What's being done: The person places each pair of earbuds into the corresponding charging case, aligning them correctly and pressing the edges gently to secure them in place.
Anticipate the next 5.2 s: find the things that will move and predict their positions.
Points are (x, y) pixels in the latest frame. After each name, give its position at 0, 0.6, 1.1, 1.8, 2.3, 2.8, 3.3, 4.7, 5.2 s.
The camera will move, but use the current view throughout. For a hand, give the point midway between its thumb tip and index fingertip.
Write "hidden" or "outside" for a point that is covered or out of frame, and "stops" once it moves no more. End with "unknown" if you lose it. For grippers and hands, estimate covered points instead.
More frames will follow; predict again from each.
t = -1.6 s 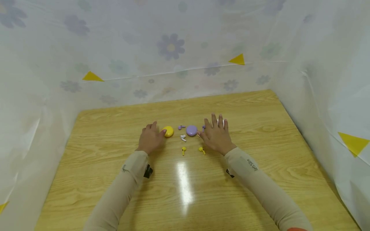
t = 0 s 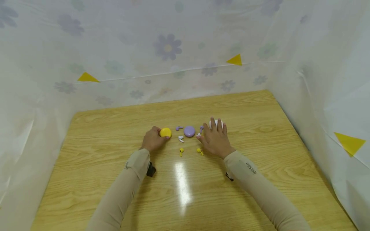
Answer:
round yellow charging case: (166, 133) (166, 133) (168, 132) (178, 140) (179, 142) (179, 143) (181, 143) (182, 141) (183, 140)
left hand: (166, 135) (167, 135) (167, 135) (178, 143) (180, 145) (180, 146) (182, 146) (183, 144) (183, 143)

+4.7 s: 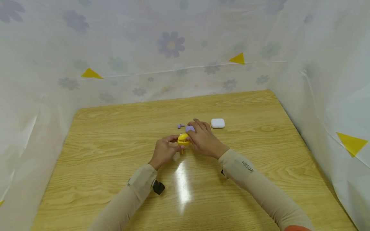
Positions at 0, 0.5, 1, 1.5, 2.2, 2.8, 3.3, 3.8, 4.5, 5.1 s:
yellow earbud: (201, 149) (201, 149) (201, 149) (201, 149) hidden hidden hidden (197, 130) (182, 130) (182, 129)
right hand: (189, 137) (190, 133) (195, 127) (200, 137) (202, 148) (203, 149) (204, 148) (199, 131) (183, 131) (182, 130)

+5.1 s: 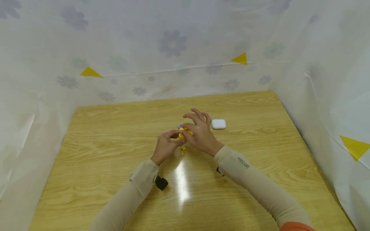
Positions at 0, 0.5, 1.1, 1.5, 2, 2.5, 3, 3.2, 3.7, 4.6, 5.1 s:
round yellow charging case: (183, 134) (182, 134) (182, 134) (182, 134) (182, 134) (182, 133) (182, 133) (181, 133) (181, 133) (176, 131) (177, 131)
left hand: (186, 137) (187, 137) (186, 136) (187, 138) (186, 136) (187, 136) (187, 136) (187, 136) (186, 135) (176, 134) (177, 134)
right hand: (183, 131) (181, 130) (183, 130) (182, 131) (185, 129) (183, 134) (184, 134) (184, 134) (183, 133) (187, 139) (184, 147)

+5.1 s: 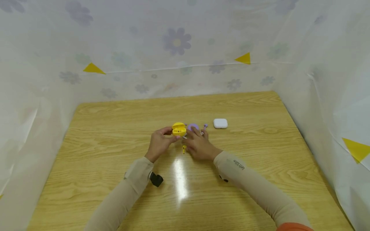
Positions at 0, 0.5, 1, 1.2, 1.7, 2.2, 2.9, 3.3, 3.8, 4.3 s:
yellow earbud: (184, 149) (184, 149) (183, 149) (183, 150) (185, 144) (193, 126) (189, 120) (187, 127) (186, 129) (185, 130)
right hand: (186, 146) (185, 147) (186, 147) (185, 147) (189, 142) (197, 126) (193, 120) (191, 126) (190, 130) (188, 129)

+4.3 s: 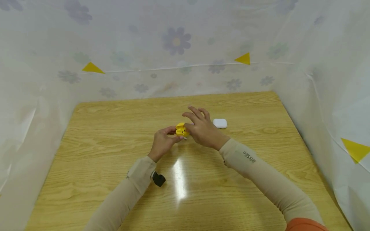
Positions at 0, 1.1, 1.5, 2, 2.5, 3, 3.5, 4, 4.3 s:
round yellow charging case: (182, 130) (182, 130) (182, 130) (184, 130) (184, 130) (183, 130) (181, 129) (161, 125) (155, 124)
left hand: (183, 133) (183, 134) (184, 134) (184, 132) (185, 132) (186, 131) (182, 131) (161, 127) (154, 125)
right hand: (187, 129) (187, 131) (187, 132) (185, 127) (186, 130) (186, 130) (188, 128) (202, 127) (208, 128)

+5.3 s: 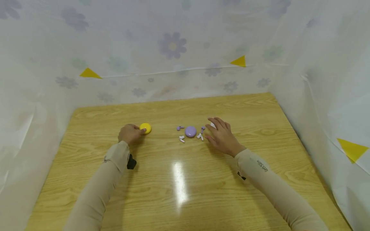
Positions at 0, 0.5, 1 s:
left hand: (144, 130) (143, 130) (156, 137)
right hand: (207, 131) (211, 130) (217, 123)

